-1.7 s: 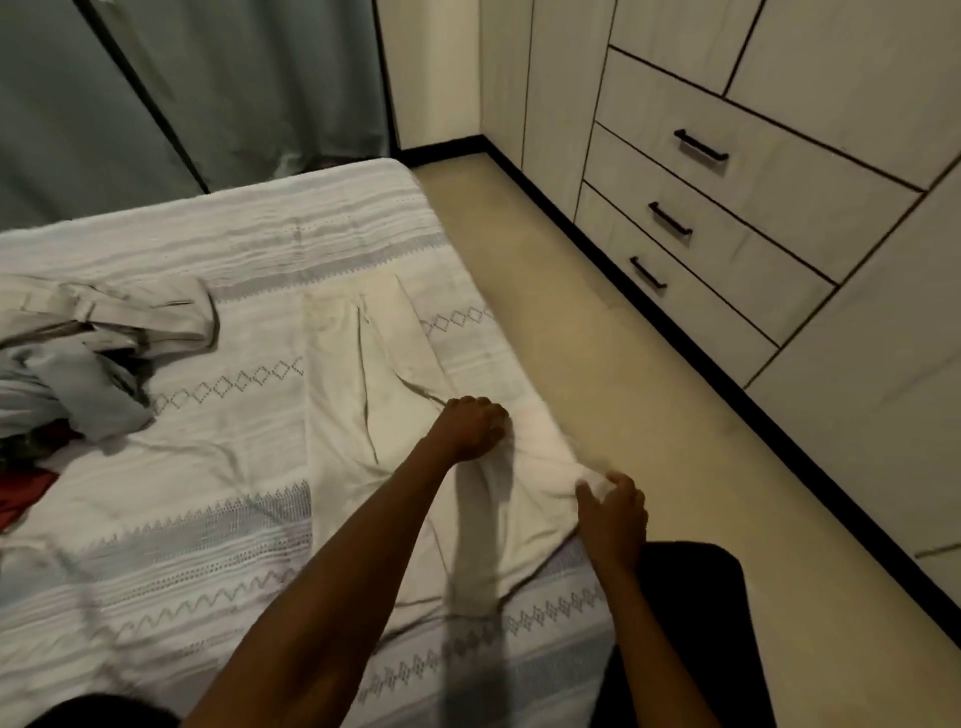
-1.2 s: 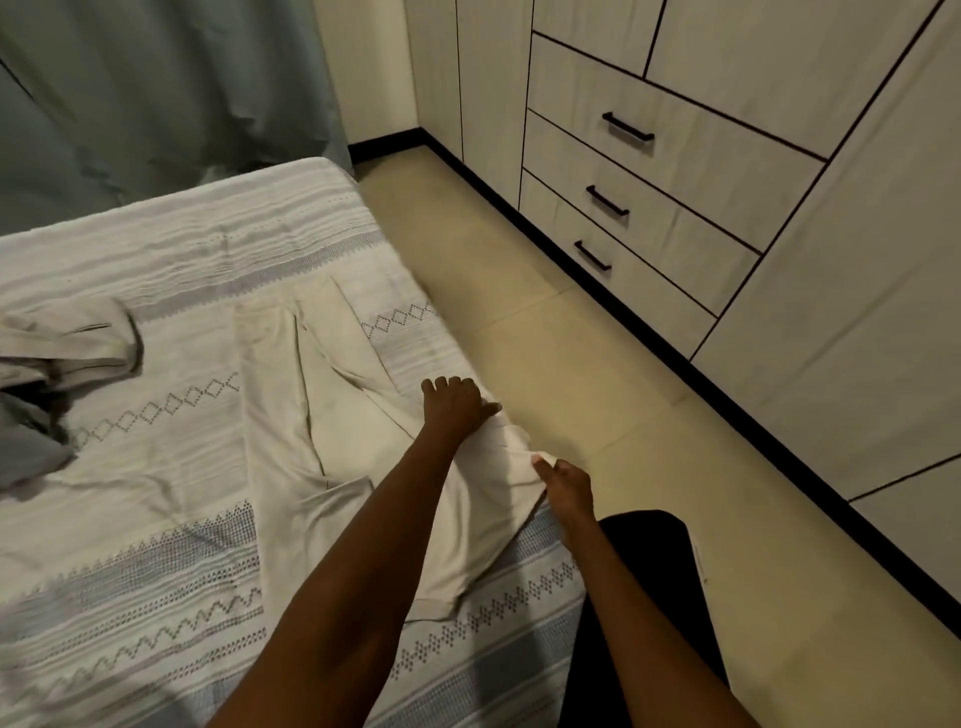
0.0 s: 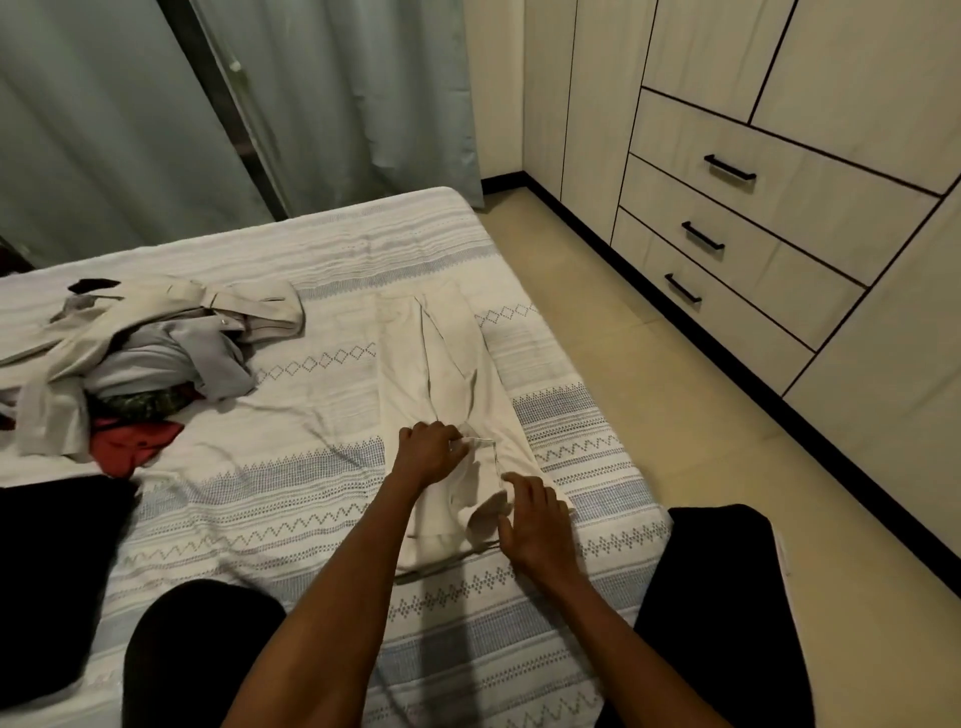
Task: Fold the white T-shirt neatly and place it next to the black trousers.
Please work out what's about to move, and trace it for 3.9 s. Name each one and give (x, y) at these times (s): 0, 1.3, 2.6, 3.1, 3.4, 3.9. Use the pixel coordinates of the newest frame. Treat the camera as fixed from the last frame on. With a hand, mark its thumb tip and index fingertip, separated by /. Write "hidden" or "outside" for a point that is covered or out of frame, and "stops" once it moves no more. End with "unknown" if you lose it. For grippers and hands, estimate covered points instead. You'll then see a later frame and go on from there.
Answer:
white T-shirt with blue lettering: (451, 420) (459, 406) (450, 378) (451, 377) (457, 397) (454, 409)
left hand: (468, 442)/(455, 445) (449, 405)/(448, 411) (428, 283)/(419, 288) (441, 329)/(433, 343) (468, 398)/(443, 408) (452, 425)/(437, 433)
right hand: (503, 521)/(504, 488) (514, 421)/(498, 416) (460, 284)/(457, 284) (474, 332)/(470, 323) (497, 386)/(491, 385) (508, 431)/(511, 420)

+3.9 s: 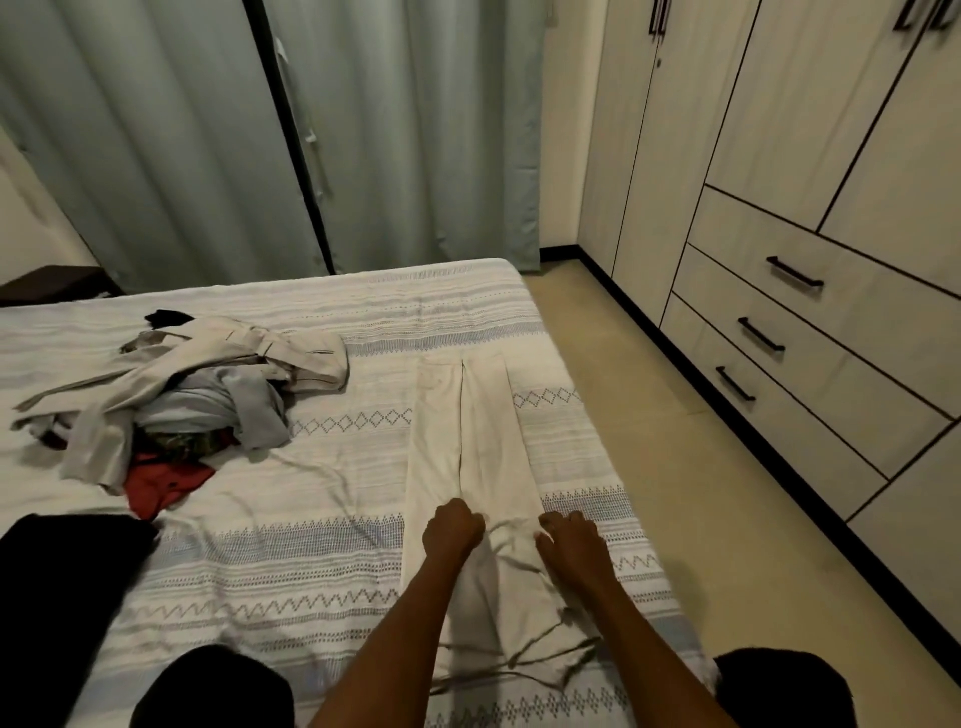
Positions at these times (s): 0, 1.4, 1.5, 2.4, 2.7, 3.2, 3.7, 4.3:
white T-shirt with blue lettering: (483, 503) (479, 529) (479, 529) (491, 579) (489, 559) (490, 547) (480, 485) (481, 477)
left hand: (478, 518)/(461, 522) (389, 674)/(399, 608) (392, 670)/(411, 610) (430, 643)/(443, 653) (415, 604)/(423, 615) (406, 527)/(409, 537) (404, 400)/(411, 410) (416, 425)/(412, 439)
right hand: (538, 534)/(542, 520) (586, 646)/(571, 589) (580, 654)/(557, 597) (574, 619)/(566, 639) (567, 582)/(571, 604) (550, 520)/(546, 530) (516, 400)/(513, 396) (518, 403)/(536, 407)

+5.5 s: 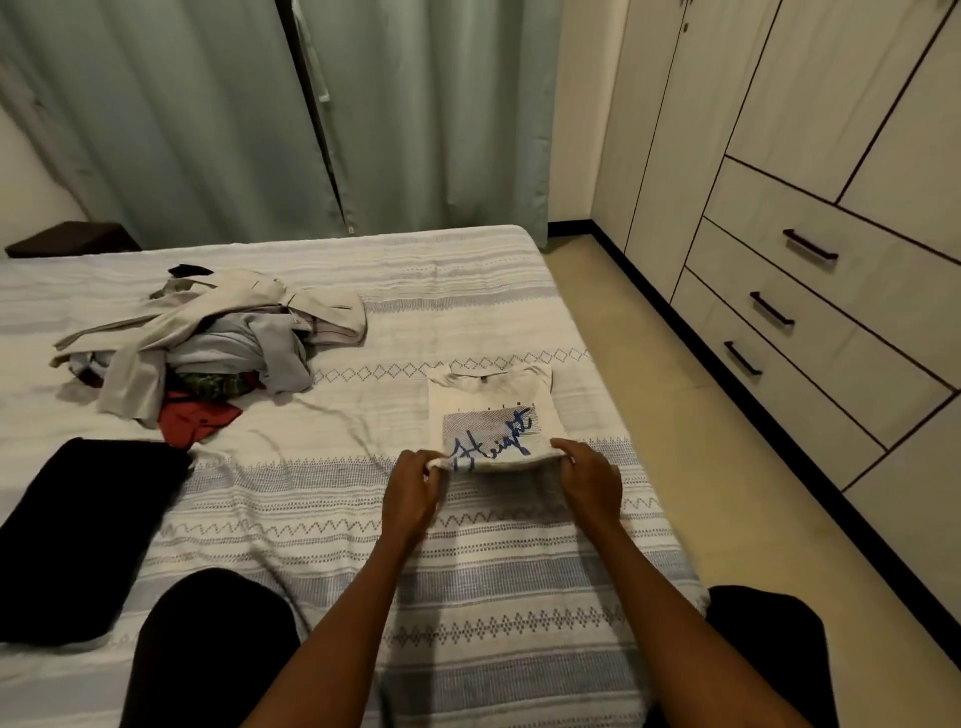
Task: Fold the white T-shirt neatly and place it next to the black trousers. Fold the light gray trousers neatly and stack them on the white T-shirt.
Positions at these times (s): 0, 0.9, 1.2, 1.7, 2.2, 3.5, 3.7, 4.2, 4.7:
white T-shirt with blue lettering: (495, 425) (502, 441) (502, 471) (500, 488) (501, 497) outside outside outside outside
left hand: (441, 461)/(447, 464) (429, 358)/(438, 368) (426, 428)/(436, 437) (480, 475)/(469, 452) (448, 484)/(418, 477) outside outside outside (152, 412)/(119, 399)
right hand: (571, 456)/(553, 440) (562, 346)/(564, 352) (564, 414)/(558, 427) (518, 464)/(523, 441) (548, 474)/(590, 454) (13, 648)/outside outside (89, 520)/(79, 525) (244, 375)/(250, 334)

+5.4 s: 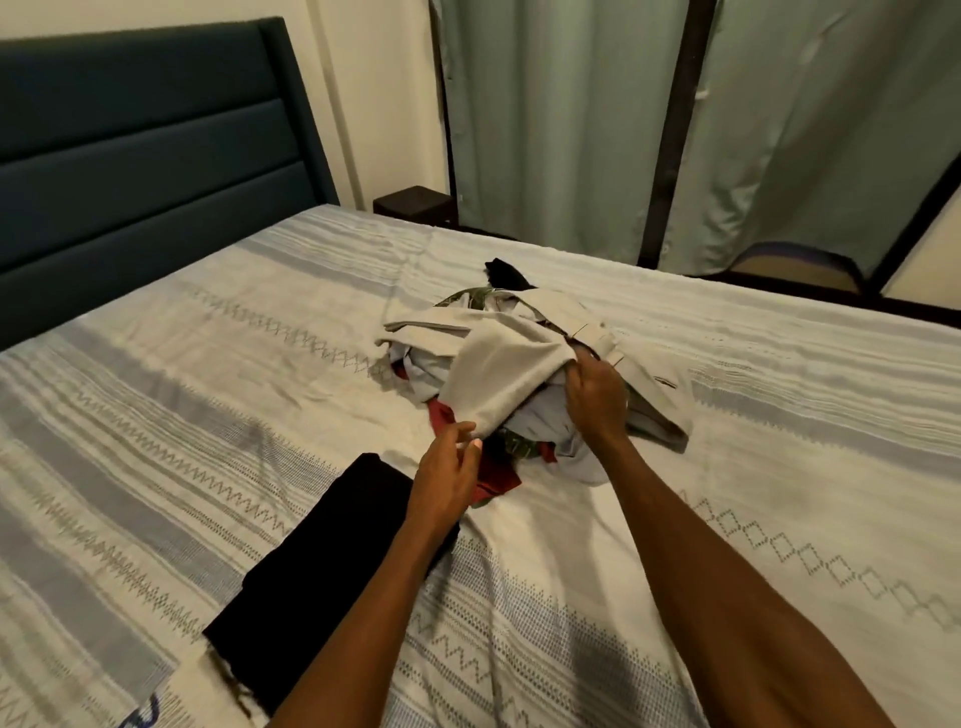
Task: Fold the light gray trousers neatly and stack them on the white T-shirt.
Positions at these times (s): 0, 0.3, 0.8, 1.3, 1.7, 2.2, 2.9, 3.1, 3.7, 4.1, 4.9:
light gray trousers: (533, 345) (619, 425) (725, 652) outside outside outside outside outside outside outside hidden
left hand: (475, 439)/(474, 427) (579, 524)/(564, 510) outside outside outside outside unknown
right hand: (575, 359)/(567, 354) (708, 544)/(692, 567) outside outside outside outside unknown

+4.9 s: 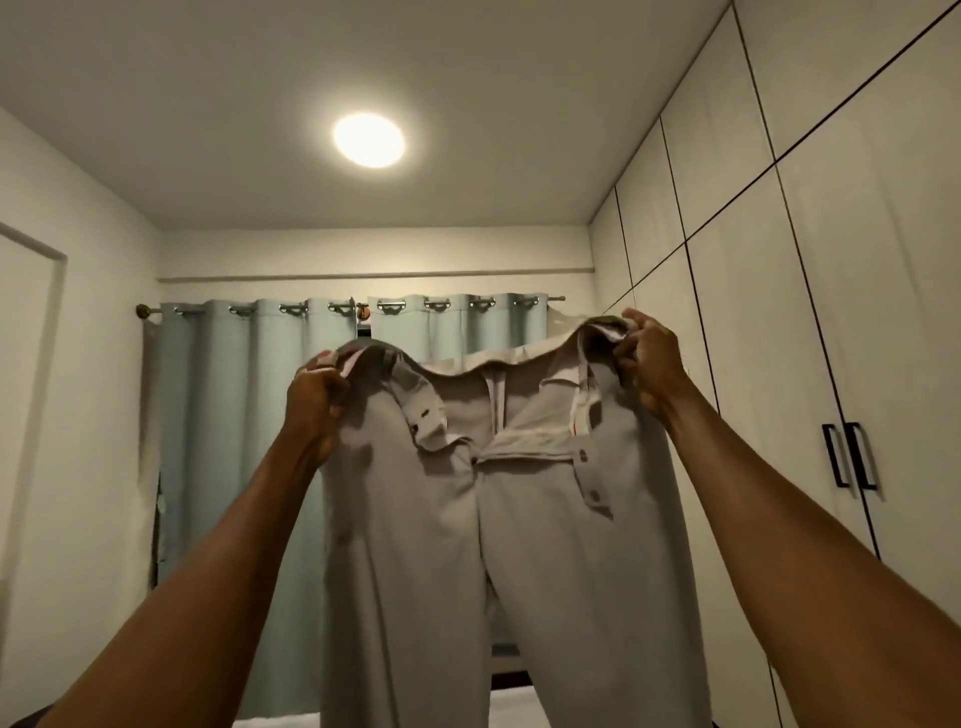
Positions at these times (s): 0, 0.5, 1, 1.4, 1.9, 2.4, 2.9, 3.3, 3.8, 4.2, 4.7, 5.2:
light gray trousers: (503, 525) (488, 487) (464, 681) outside outside (498, 714) (462, 706) outside (461, 595) (448, 456) outside outside
left hand: (343, 392)/(352, 366) (338, 295)/(336, 304) (340, 551)/(327, 572) (360, 657)/(359, 677) (444, 570)/(466, 583) (443, 597)/(443, 585) (415, 581)/(400, 573) (414, 659)/(412, 670) (419, 502)/(417, 508) (421, 424)/(419, 430) outside outside
right hand: (623, 347)/(618, 317) (571, 255)/(566, 249) (565, 538)/(573, 549) (562, 634)/(558, 651) (466, 573)/(475, 565) (510, 522)/(502, 523) (521, 536)/(515, 548) (497, 624)/(494, 639) (474, 485)/(472, 487) (475, 408)/(474, 401) outside outside

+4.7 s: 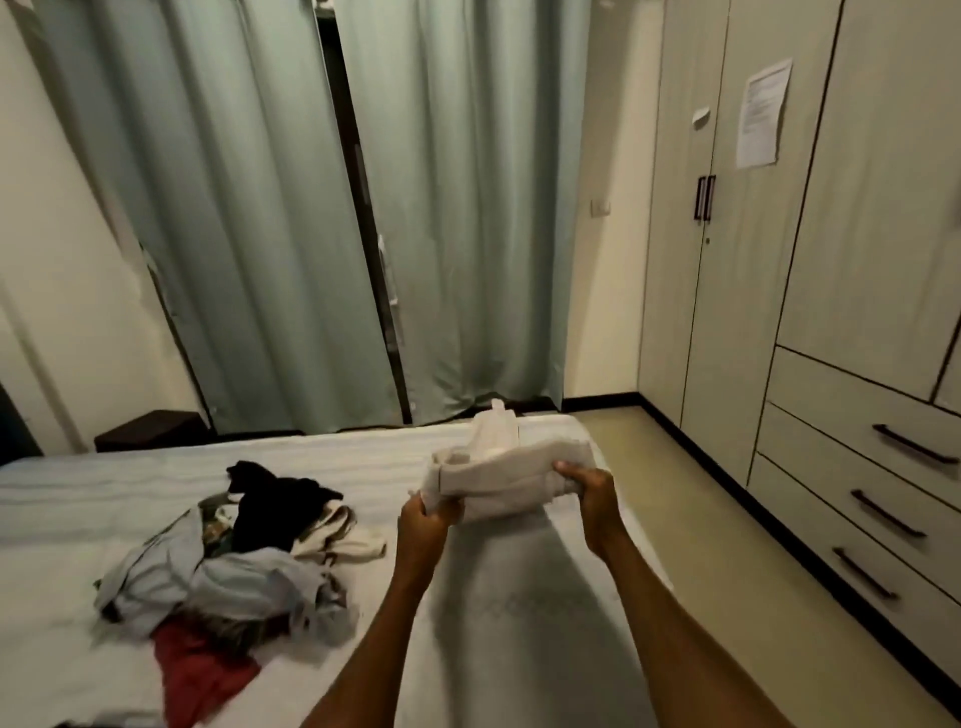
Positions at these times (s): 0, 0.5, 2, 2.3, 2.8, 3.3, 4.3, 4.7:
light gray trousers: (503, 468) (512, 717) outside (521, 661) stops
left hand: (463, 503)/(455, 496) outside outside outside outside outside (492, 547)/(475, 529) (488, 494)/(481, 481)
right hand: (556, 473)/(550, 463) outside outside outside outside outside (503, 535)/(510, 515) (502, 487)/(511, 470)

